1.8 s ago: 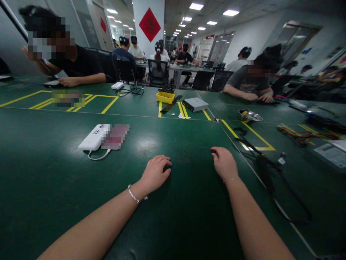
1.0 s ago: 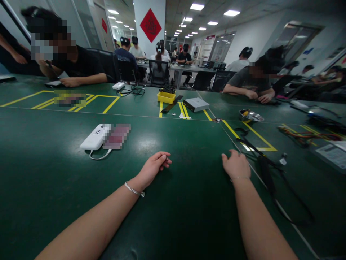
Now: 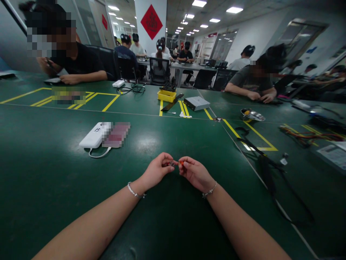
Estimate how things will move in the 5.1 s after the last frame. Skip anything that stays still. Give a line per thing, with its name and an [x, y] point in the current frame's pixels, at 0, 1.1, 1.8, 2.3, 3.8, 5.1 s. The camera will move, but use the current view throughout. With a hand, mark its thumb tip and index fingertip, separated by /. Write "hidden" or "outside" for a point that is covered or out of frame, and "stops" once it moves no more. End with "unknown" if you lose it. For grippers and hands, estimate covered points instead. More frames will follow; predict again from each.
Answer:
small black and silver switch: [172, 164] [172, 161] [176, 164] [174, 162] [187, 155] [234, 158]
small orange cap: [180, 165] [181, 162] [180, 162] [179, 162] [190, 154] [236, 158]
left hand: [174, 169]/[173, 161] [171, 161]/[176, 155] [175, 168]/[176, 162] [173, 163]/[175, 160] [174, 168]/[175, 160] [172, 169]/[175, 158]
right hand: [183, 163]/[182, 162] [183, 163]/[182, 160] [182, 161]/[181, 161] [181, 163]/[181, 160] [192, 154]/[192, 152] [174, 172]/[169, 161]

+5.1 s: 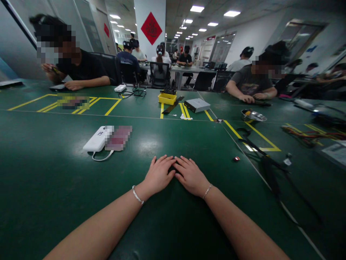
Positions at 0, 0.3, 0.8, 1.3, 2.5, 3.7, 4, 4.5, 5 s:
small black and silver switch: [236, 160] [234, 158] [232, 156] [215, 149] [171, 162] [175, 164] [176, 164] [173, 161] [173, 162]
small orange cap: [238, 159] hidden hidden hidden [198, 158] [181, 167] [181, 165] stops
left hand: [173, 171]/[177, 160] [173, 173]/[177, 162] [173, 173]/[177, 166] [174, 168]/[176, 157] [173, 165]/[173, 161] [175, 168]/[175, 165] [174, 163]/[177, 166] [171, 159]/[175, 167] [174, 166]/[173, 161]
right hand: [176, 174]/[171, 163] [222, 157]/[218, 147] [233, 158]/[232, 156] [216, 153]/[214, 150] [200, 160]/[197, 158] [180, 169]/[183, 165] [186, 162]/[186, 163] [184, 164]/[181, 161] [184, 164]/[183, 162]

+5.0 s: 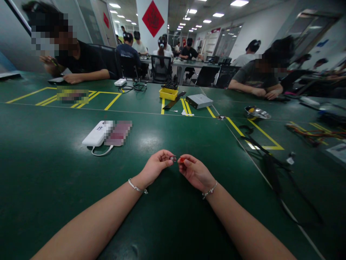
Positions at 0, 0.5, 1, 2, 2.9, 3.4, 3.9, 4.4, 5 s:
small black and silver switch: [174, 158] [176, 161] [174, 159] [233, 151] [240, 158] [221, 160] [200, 162] [177, 164] [172, 158]
small orange cap: [181, 160] [180, 160] [177, 159] hidden [243, 158] [243, 158] [243, 158] [243, 158] [213, 159]
left hand: [174, 163]/[173, 157] [176, 165]/[175, 161] [173, 162]/[172, 159] [168, 160]/[169, 153] [172, 167]/[176, 158] [172, 167]/[175, 159] [172, 166]/[176, 160] [179, 164]/[180, 161] [172, 157]/[174, 157]
right hand: [185, 161]/[183, 158] [181, 160]/[181, 158] [182, 158]/[176, 157] [232, 150]/[230, 149] [185, 162]/[182, 157] [237, 156]/[241, 157] [236, 153]/[235, 154] [177, 166]/[174, 158] [239, 159]/[240, 156]

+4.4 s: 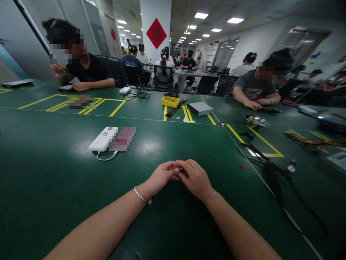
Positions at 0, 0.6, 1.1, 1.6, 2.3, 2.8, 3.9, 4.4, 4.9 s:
small black and silver switch: [180, 170] [176, 164] [179, 165] [180, 169] [178, 163] [171, 158] [172, 158] [176, 161] [178, 164]
small orange cap: [243, 166] [214, 166] [188, 165] hidden hidden [176, 159] [180, 160] stops
left hand: [181, 170]/[182, 167] [175, 163]/[177, 163] [177, 165]/[179, 163] [181, 174]/[175, 168] [178, 166]/[176, 164] [172, 159]/[170, 158] [171, 159]/[172, 158] [174, 164]/[174, 161] [174, 167]/[175, 165]
right hand: [180, 172]/[177, 164] [240, 166]/[240, 163] [190, 164]/[188, 164] [186, 170]/[188, 168] [187, 168]/[187, 167] [178, 162]/[177, 160] [182, 163]/[181, 159] [183, 159]/[180, 162] [181, 161]/[178, 164]

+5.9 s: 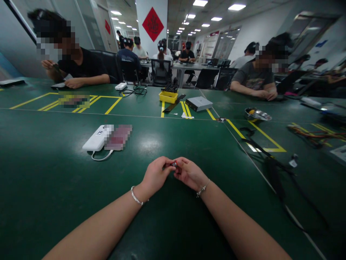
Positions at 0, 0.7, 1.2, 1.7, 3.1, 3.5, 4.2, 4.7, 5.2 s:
small black and silver switch: [174, 165] [240, 157] [241, 158] [242, 159] [172, 163] [167, 157] [172, 161] [171, 162] [169, 158]
small orange cap: hidden hidden hidden [246, 166] [246, 166] [216, 164] [177, 162] [175, 162] hidden
left hand: [172, 167]/[172, 165] [170, 166]/[171, 161] [171, 170]/[173, 164] [169, 170]/[174, 164] [172, 162]/[174, 164] [167, 155]/[169, 158] [171, 163]/[169, 162] [172, 168]/[172, 161] [170, 160]/[174, 160]
right hand: [177, 161]/[175, 162] [245, 155]/[242, 155] [230, 149]/[225, 148] [190, 159]/[187, 148] [175, 166]/[169, 157] [236, 156]/[244, 156] [180, 156]/[179, 156] [178, 162]/[177, 159] [180, 160]/[180, 160]

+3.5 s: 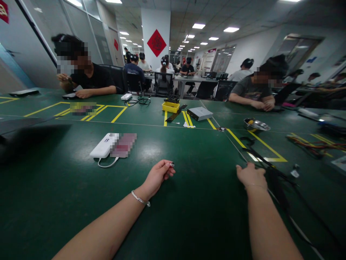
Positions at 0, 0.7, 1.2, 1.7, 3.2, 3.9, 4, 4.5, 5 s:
small black and silver switch: [172, 165] [177, 169] [176, 170] [174, 166] [175, 167] [174, 167] [174, 168] [175, 169] [177, 170]
small orange cap: [219, 172] [183, 170] [181, 169] hidden [181, 167] [181, 169] [180, 169] [183, 169] [181, 171]
left hand: [171, 163]/[173, 166] [175, 171]/[173, 169] [177, 175]/[176, 169] [174, 168]/[178, 168] [173, 164]/[175, 171] [174, 171]/[171, 166] [175, 172]/[171, 166] stops
right hand: [237, 165]/[246, 165] [184, 164]/[182, 164] [182, 169]/[181, 167] [184, 168]/[183, 168] [183, 170]/[181, 167] [182, 171]/[182, 168] [182, 173]/[182, 168] [184, 165]/[182, 170] [181, 165]/[179, 174]

